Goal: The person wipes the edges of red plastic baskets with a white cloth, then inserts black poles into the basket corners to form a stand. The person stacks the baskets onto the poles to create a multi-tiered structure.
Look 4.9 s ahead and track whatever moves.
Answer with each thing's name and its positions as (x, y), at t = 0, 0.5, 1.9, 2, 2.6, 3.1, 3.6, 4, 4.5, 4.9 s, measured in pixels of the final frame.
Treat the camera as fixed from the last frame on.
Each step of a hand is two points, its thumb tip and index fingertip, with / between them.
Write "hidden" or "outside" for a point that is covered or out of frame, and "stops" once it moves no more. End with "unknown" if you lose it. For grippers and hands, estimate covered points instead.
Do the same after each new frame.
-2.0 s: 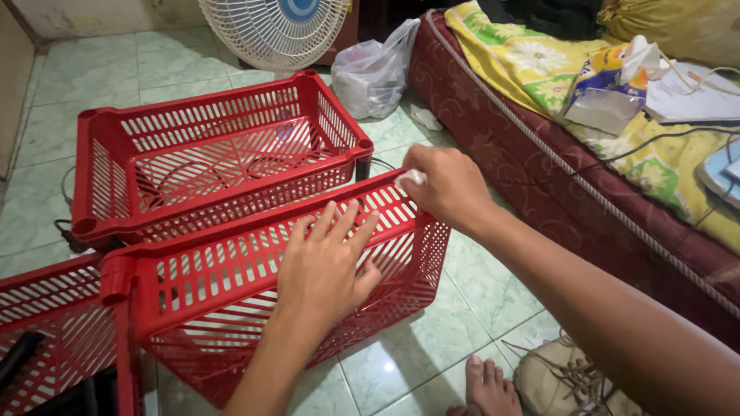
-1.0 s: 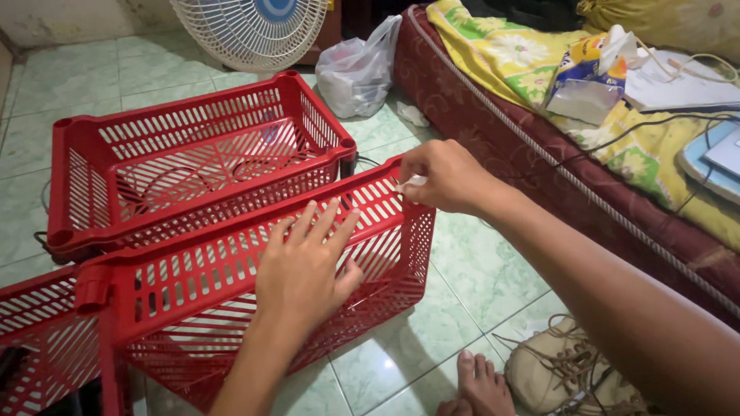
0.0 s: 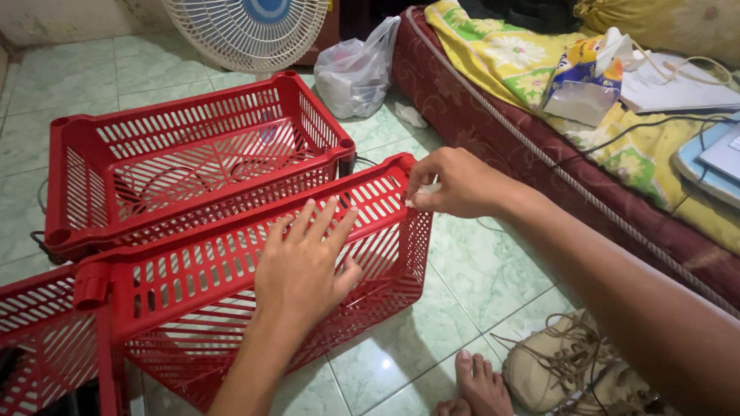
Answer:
red plastic basket: (264, 287) (265, 286) (264, 287) (264, 288) (274, 299) (346, 267) (357, 271) (346, 277) (347, 277) (353, 277)
white cloth: (421, 195) (433, 198) (422, 198) (423, 193) (385, 188) (434, 199) (463, 240) (466, 281) (454, 294) (445, 307)
left hand: (350, 258)/(349, 206) (350, 258)/(349, 206) (348, 260)/(345, 207) (349, 265)/(345, 210) (297, 260)/(258, 229) (362, 277)/(338, 262) (365, 341)/(353, 326) (373, 345)/(362, 332) (376, 344)/(367, 331) (381, 348)/(371, 335)
right hand: (417, 203)/(413, 195) (426, 203)/(431, 194) (418, 200)/(420, 194) (419, 199)/(424, 190) (382, 195)/(385, 183) (431, 202)/(437, 193) (460, 242)/(464, 238) (475, 293)/(463, 278) (456, 304)/(451, 288) (439, 316)/(439, 300)

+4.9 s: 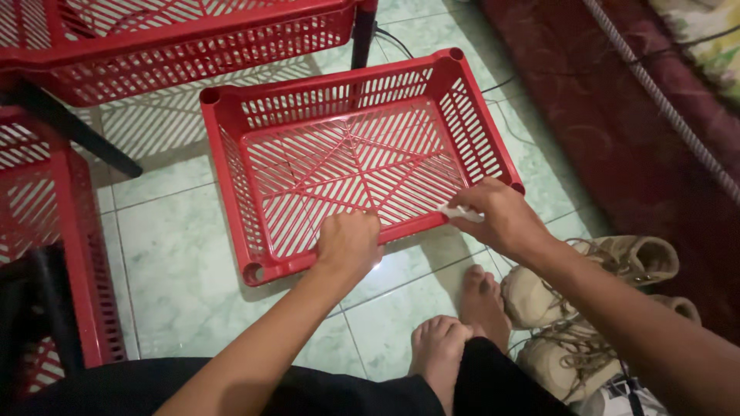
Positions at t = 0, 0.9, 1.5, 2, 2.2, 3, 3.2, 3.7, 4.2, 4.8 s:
red plastic basket: (356, 164) (373, 167) (364, 160) (370, 162) (369, 162) (361, 160) (365, 164) (368, 162) (369, 163) (383, 166)
white cloth: (460, 214) (413, 235) (294, 257) (286, 269) (298, 257) (275, 258) (276, 251) (255, 259) (257, 269) (256, 269)
left hand: (378, 247)/(368, 231) (289, 289)/(271, 270) (280, 301)/(280, 258) (251, 293)/(261, 204) (247, 264)/(249, 169) (246, 280)/(225, 162) (246, 277)/(229, 161) (241, 272)/(233, 162) (246, 274)/(238, 163) (244, 173)/(263, 175)
right hand: (452, 223)/(454, 205) (419, 243)/(418, 234) (305, 274)/(296, 261) (290, 270)/(282, 260) (296, 258)/(295, 249) (269, 265)/(273, 258) (273, 260)/(277, 246) (266, 266)/(254, 252) (263, 278)/(243, 263) (267, 282)/(249, 267)

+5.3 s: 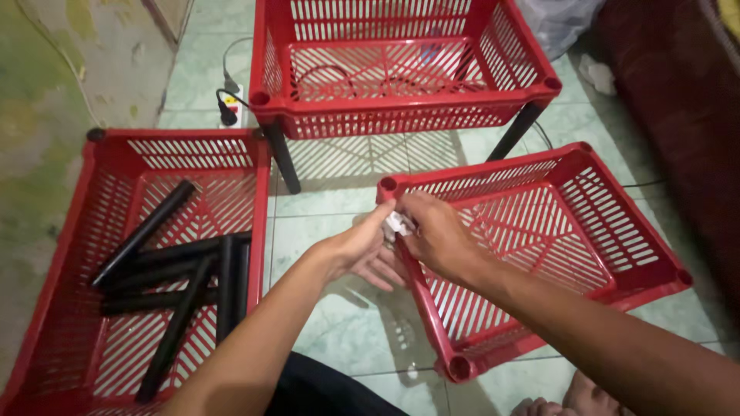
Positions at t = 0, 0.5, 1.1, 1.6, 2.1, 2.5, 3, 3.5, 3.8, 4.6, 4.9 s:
red plastic basket: (523, 257) (515, 271) (504, 272) (483, 282) (491, 288) (496, 285) (483, 280) (470, 269) (470, 264) (456, 253) (465, 270)
white cloth: (397, 223) (385, 179) (399, 166) (479, 186) (400, 185) (418, 185) (436, 184) (548, 150) (567, 152) (659, 256) (637, 251)
left hand: (391, 198)/(417, 244) (394, 216)/(400, 258) (405, 244)/(390, 250) (380, 249)/(354, 240) (382, 218)/(374, 198) (383, 213)/(384, 193) (381, 213)/(376, 198) (382, 210)/(376, 195) (380, 212)/(374, 196) (365, 204)/(354, 194) (360, 225)/(311, 196)
right hand: (407, 232)/(400, 213) (392, 189)/(391, 173) (406, 173)/(404, 162) (482, 184)/(481, 179) (407, 192)/(404, 176) (432, 213)/(418, 191) (444, 203)/(441, 180) (546, 173)/(547, 152) (570, 155)/(568, 153) (668, 267)/(679, 279) (680, 271)/(690, 276)

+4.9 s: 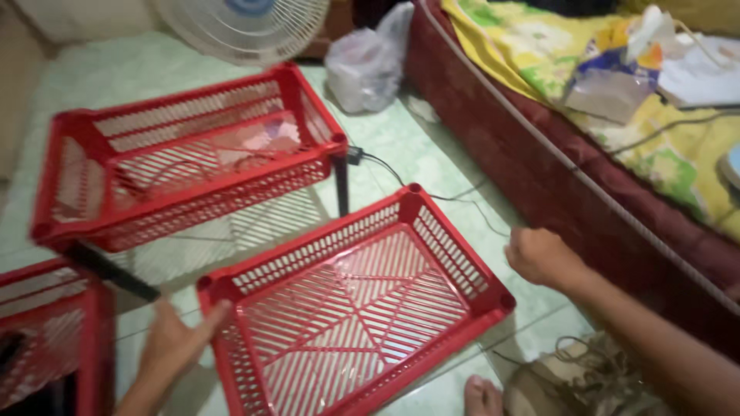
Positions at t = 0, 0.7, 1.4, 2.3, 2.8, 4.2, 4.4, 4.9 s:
red plastic basket: (353, 312) (336, 277) (333, 272) stops
red plastic basket with black legs: (194, 156) (194, 156) (194, 156) (194, 156) (194, 156) (194, 156) (203, 145) (212, 176)
black plastic pole: hidden hidden hidden outside (162, 189) (218, 175) (202, 165) (240, 194)
black plastic pole: hidden hidden hidden outside (95, 129) (189, 190) (234, 172) (271, 207)
left hand: (227, 310)/(172, 298) (216, 366)/(189, 343) outside outside (153, 102)/(187, 92) (240, 182)/(242, 164) (240, 173)/(244, 162) (274, 227)/(295, 193)
right hand: (506, 250)/(517, 250) (457, 240)/(463, 245) outside outside/(79, 354) (197, 120)/(240, 128) (334, 28)/(354, 33) (330, 31)/(348, 38) (322, 35)/(340, 32)

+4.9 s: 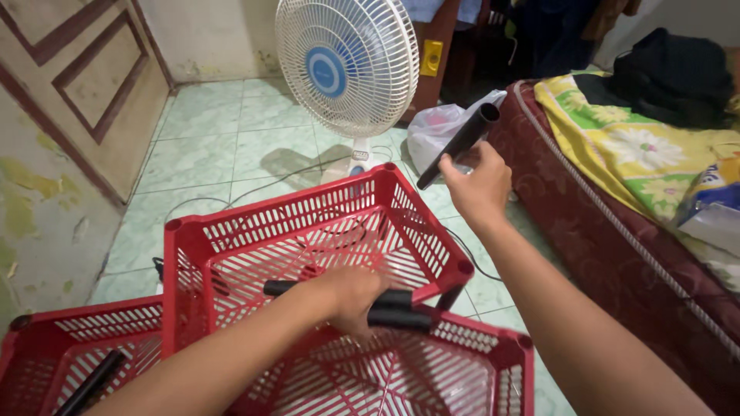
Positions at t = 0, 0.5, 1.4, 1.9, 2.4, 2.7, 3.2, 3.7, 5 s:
black plastic pole: (458, 146) (451, 129) (425, 120) (411, 118) (421, 124) (409, 136) stops
black plastic pole: (338, 294) (344, 294) (366, 182) (365, 194) (358, 200) (365, 206) (393, 216) (381, 220) (142, 167)
black plastic pole: (364, 312) (365, 318) (359, 174) (359, 188) (353, 197) (354, 199) (398, 208) (356, 203) (95, 189)
left hand: (365, 336)/(388, 300) (365, 343)/(380, 312) (381, 167)/(381, 157) (380, 181)/(381, 174) (371, 190)/(371, 187) (380, 191)/(368, 192) (420, 203)/(410, 195) (388, 185)/(387, 171) (130, 181)/(134, 161)
right hand: (444, 158)/(460, 156) (445, 144)/(455, 132) (423, 131)/(428, 114) (410, 132)/(420, 123) (414, 142)/(429, 137) (416, 163)/(438, 158) (482, 233)/(492, 258) (388, 212)/(383, 201) (151, 188)/(144, 158)

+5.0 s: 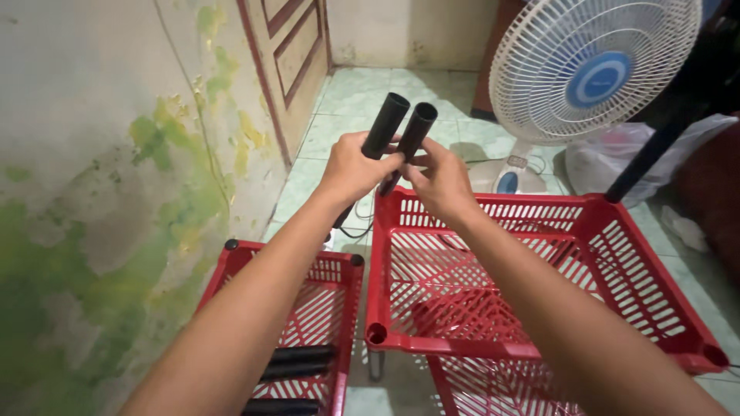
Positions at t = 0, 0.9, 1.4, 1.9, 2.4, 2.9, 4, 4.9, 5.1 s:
red plastic basket with black legs: (526, 277) (526, 277) (526, 277) (526, 277) (526, 277) (526, 277) (515, 283) (530, 255) (529, 255)
black plastic pole: (407, 148) (386, 135) (374, 139) (379, 133) (379, 126) (375, 134) stops
black plastic pole: (369, 159) (363, 153) (356, 161) (360, 170) (365, 176) (376, 184) (359, 272) (385, 232) (385, 232)
left hand: (400, 159)/(399, 142) (392, 141)/(385, 145) (383, 148)/(376, 149) (388, 157)/(381, 161) (390, 167)/(383, 171) (392, 177)/(383, 174) (393, 268)/(355, 280) (382, 287)/(379, 257) (377, 292)/(383, 260)
right hand: (405, 167)/(404, 140) (394, 155)/(399, 134) (386, 160)/(389, 137) (385, 181)/(389, 164) (387, 180)/(394, 169) (391, 193)/(398, 174) (374, 361)/(374, 318) (397, 299)/(395, 269) (397, 285)/(390, 250)

